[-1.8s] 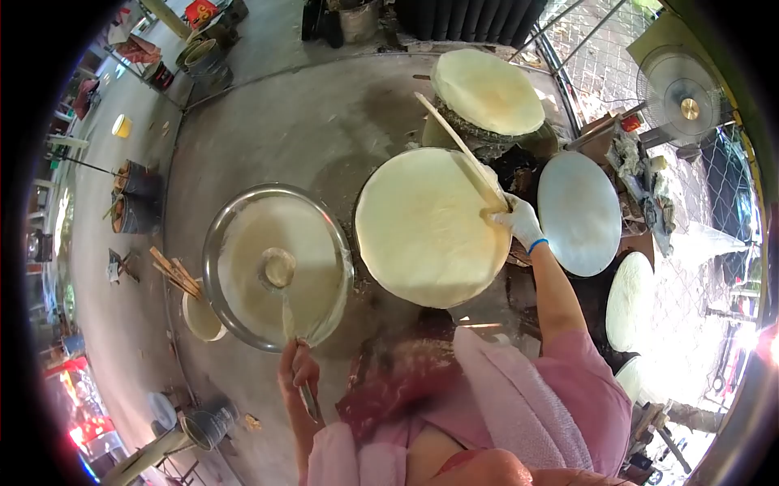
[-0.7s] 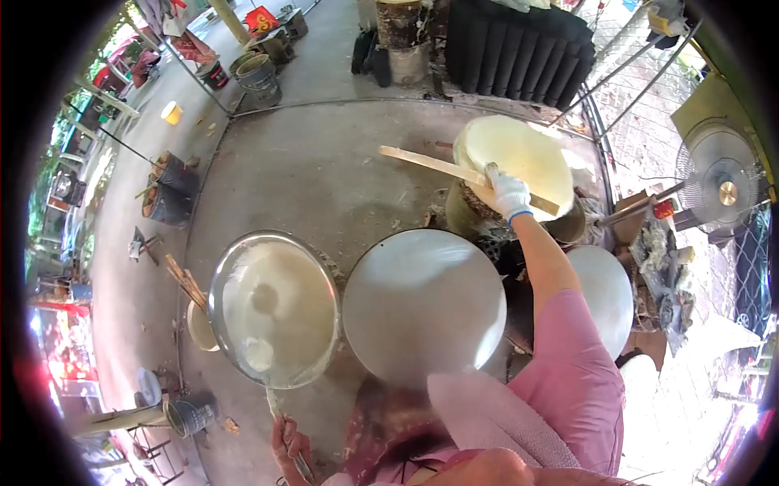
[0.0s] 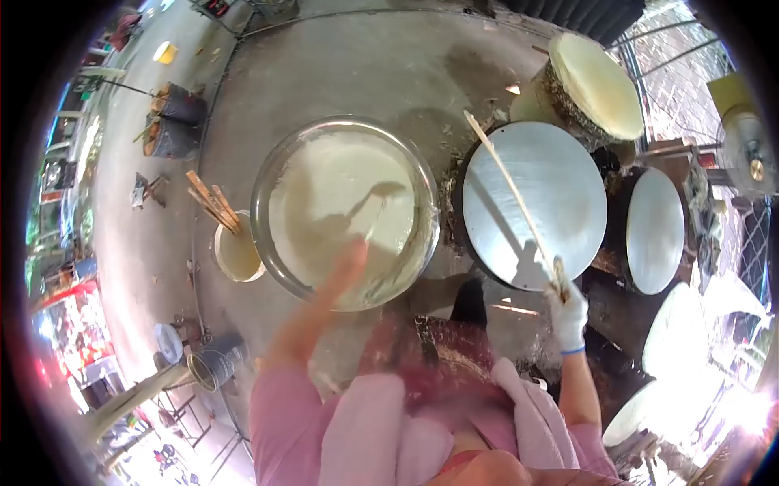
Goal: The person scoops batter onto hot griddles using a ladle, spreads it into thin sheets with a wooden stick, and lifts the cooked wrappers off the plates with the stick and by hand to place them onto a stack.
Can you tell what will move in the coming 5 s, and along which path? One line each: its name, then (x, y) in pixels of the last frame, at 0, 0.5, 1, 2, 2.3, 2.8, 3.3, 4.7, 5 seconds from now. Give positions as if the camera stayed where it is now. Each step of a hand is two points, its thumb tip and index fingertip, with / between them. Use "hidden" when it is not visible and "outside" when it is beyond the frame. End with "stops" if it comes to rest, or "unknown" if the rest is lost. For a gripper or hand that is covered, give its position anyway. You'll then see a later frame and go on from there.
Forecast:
metal ladle: (372, 225) (376, 280) (345, 388) (599, 222) (578, 209) (510, 183) (609, 203) (483, 284) (468, 291)
flat wooden spreading stick: (517, 200) (450, 319) (437, 359) (625, 251) (607, 240) (592, 228) (574, 206) (567, 213) (562, 186)
left hand: (363, 247)/(360, 247) (377, 302)/(379, 317) (338, 396)/(358, 410) (598, 234)/(589, 246) (573, 236)/(564, 219) (513, 231)/(508, 230) (568, 320)/(580, 308) (494, 312)/(498, 314) (481, 314)/(482, 316)
right hand: (550, 289)/(561, 270) (479, 386)/(490, 366) (484, 415)/(487, 397) (597, 324)/(610, 309) (592, 300)/(603, 287) (583, 285)/(574, 280) (585, 277)/(583, 269) (608, 246)/(597, 241) (607, 220)/(596, 210)

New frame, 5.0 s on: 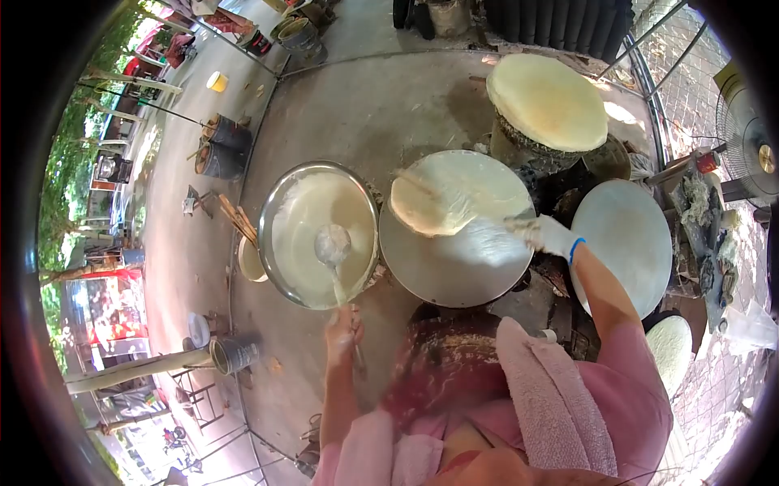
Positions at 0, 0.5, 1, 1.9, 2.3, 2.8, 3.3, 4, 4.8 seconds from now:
metal ladle: (338, 286) (346, 259) (371, 286) (284, 308) (305, 334) (338, 347) (334, 338) (442, 250) (429, 279)
flat wooden spreading stick: (463, 207) (457, 241) (459, 260) (457, 262) (472, 256) (500, 270) (507, 212) (524, 274) (462, 288)
left hand: (345, 304)/(356, 309) (355, 286)/(349, 287) (366, 312)/(360, 313) (297, 334)/(299, 332) (318, 354)/(323, 355) (355, 373)/(358, 374) (356, 375)/(352, 366) (446, 270)/(441, 282) (428, 276)/(436, 288)
right hand: (519, 237)/(512, 228) (517, 258)/(509, 248) (516, 277)/(513, 276) (437, 314)/(440, 319) (480, 313)/(488, 319) (508, 301)/(513, 306) (520, 235)/(538, 216) (533, 328)/(530, 318) (461, 343)/(460, 334)

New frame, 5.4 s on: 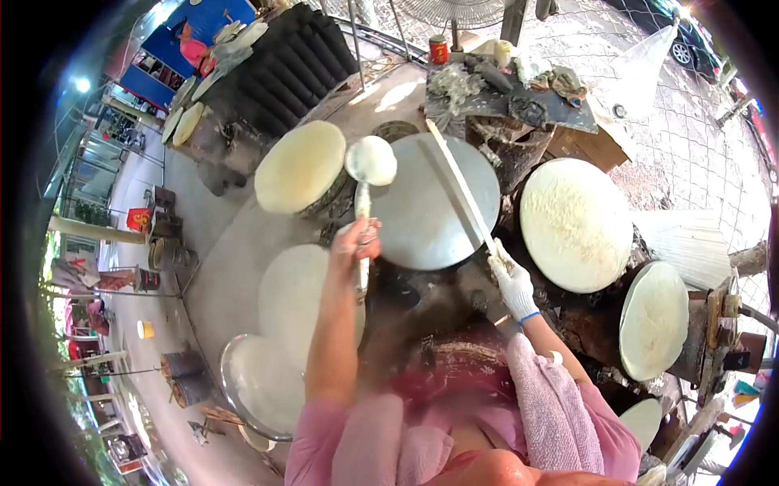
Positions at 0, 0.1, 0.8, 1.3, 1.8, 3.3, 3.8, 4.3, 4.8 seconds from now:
metal ladle: (363, 204) (407, 184) (332, 197) (323, 252) (332, 273) (366, 262) (377, 276) (326, 301) (361, 295)
flat wooden spreading stick: (464, 192) (474, 172) (464, 173) (420, 181) (423, 176) (422, 206) (418, 213) (437, 231) (427, 250)
left hand: (360, 216)/(376, 225) (410, 191)/(419, 201) (349, 227)/(351, 233) (338, 277)/(342, 283) (354, 298)/(357, 306) (373, 286)/(366, 292) (380, 306)/(376, 311) (340, 336)/(338, 341) (386, 339)/(380, 329)
right hand: (491, 261)/(497, 248) (502, 238)/(509, 223) (480, 223)/(486, 224) (448, 219)/(452, 230) (477, 195)/(474, 194) (482, 197)/(481, 201) (439, 263)/(429, 271) (440, 271)/(443, 281) (474, 280)/(487, 282)

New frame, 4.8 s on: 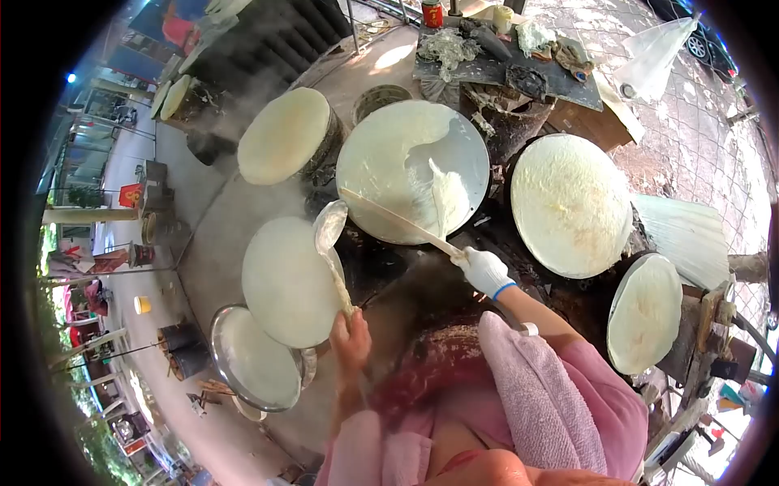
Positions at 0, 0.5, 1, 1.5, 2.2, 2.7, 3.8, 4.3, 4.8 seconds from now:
metal ladle: (337, 273) (358, 269) (361, 273) (378, 239) (403, 175) (382, 214) (509, 217) (485, 171) (473, 156)
flat wooden spreading stick: (408, 226) (452, 169) (397, 127) (479, 167) (477, 199) (406, 214) (643, 178) (661, 193) (662, 189)
thin round cooked wrapper: (571, 207) (571, 207) (571, 207) (571, 207) (571, 207) (571, 207) (572, 207) (575, 198) (590, 187)
left hand: (362, 319)/(356, 309) (378, 305)/(379, 308) (383, 312)/(385, 315) (398, 277)/(402, 282) (410, 184)/(409, 195) (384, 216)/(385, 218) (477, 238)/(508, 243) (457, 184)/(480, 194) (441, 164)/(459, 173)
right hand: (457, 259)/(470, 261) (492, 217)/(504, 195) (453, 157)/(453, 135) (511, 217)/(506, 218) (494, 263)/(499, 254) (425, 273)/(424, 266) (629, 233)/(638, 225) (641, 200)/(642, 201) (644, 195)/(650, 186)

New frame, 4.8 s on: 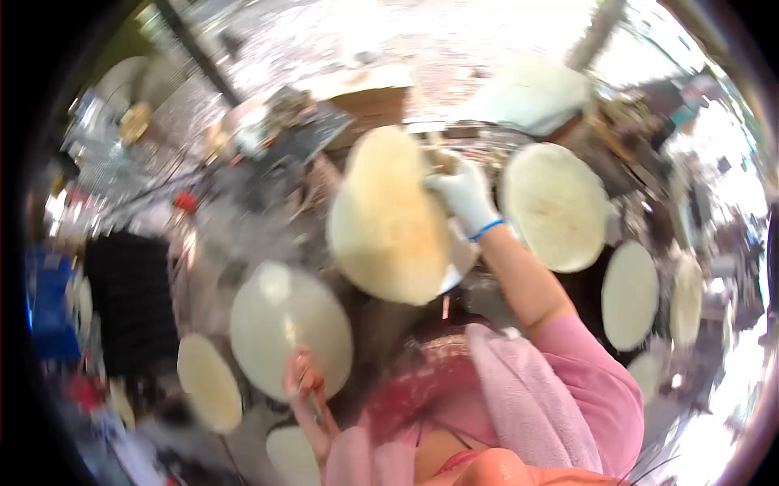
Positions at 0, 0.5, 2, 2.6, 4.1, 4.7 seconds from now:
metal ladle: (290, 330) (399, 277) (501, 236) (583, 340) outside outside
flat wooden spreading stick: (436, 148) (623, 131) (716, 221) (688, 283) (411, 476) outside
thin round cooked wrapper: (389, 216) (559, 195) (650, 258) (695, 303) hidden hidden
left hand: (281, 362)/(295, 353) (385, 310)/(407, 303) (484, 255)/(504, 256) (573, 364)/(583, 362) outside outside
right hand: (425, 181)/(425, 160) (612, 190)/(613, 176) (699, 261)/(702, 251) (694, 304)/(697, 298) (461, 481)/(449, 473) outside

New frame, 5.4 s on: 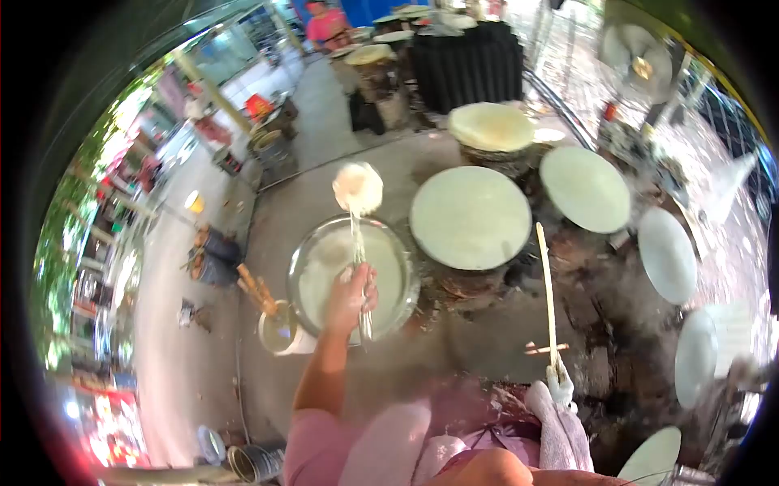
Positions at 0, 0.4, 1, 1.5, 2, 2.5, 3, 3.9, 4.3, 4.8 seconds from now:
metal ladle: (358, 241) (599, 287) (700, 263) (684, 201) (674, 198) (660, 209) (651, 212) (638, 218) (648, 220) (651, 265)
flat wooden spreading stick: (549, 298) (642, 328) (701, 284) (696, 258) (694, 262) (681, 249) (688, 253) (683, 243) (686, 243) (695, 277)
left hand: (364, 265)/(373, 274) (589, 287)/(592, 303) (702, 264)/(698, 272) (680, 218)/(677, 209) (671, 212)/(668, 214) (659, 224)/(656, 227) (652, 229)/(650, 233) (640, 233)/(634, 237) (645, 231)/(641, 227) (644, 270)/(639, 266)
right hand: (550, 369)/(558, 354) (622, 382)/(631, 375) (687, 318)/(693, 319) (690, 283)/(688, 290) (688, 288)/(683, 291) (684, 282)/(677, 286) (700, 286)/(696, 288) (698, 274)/(694, 275) (701, 275)/(697, 273) (692, 305)/(684, 304)

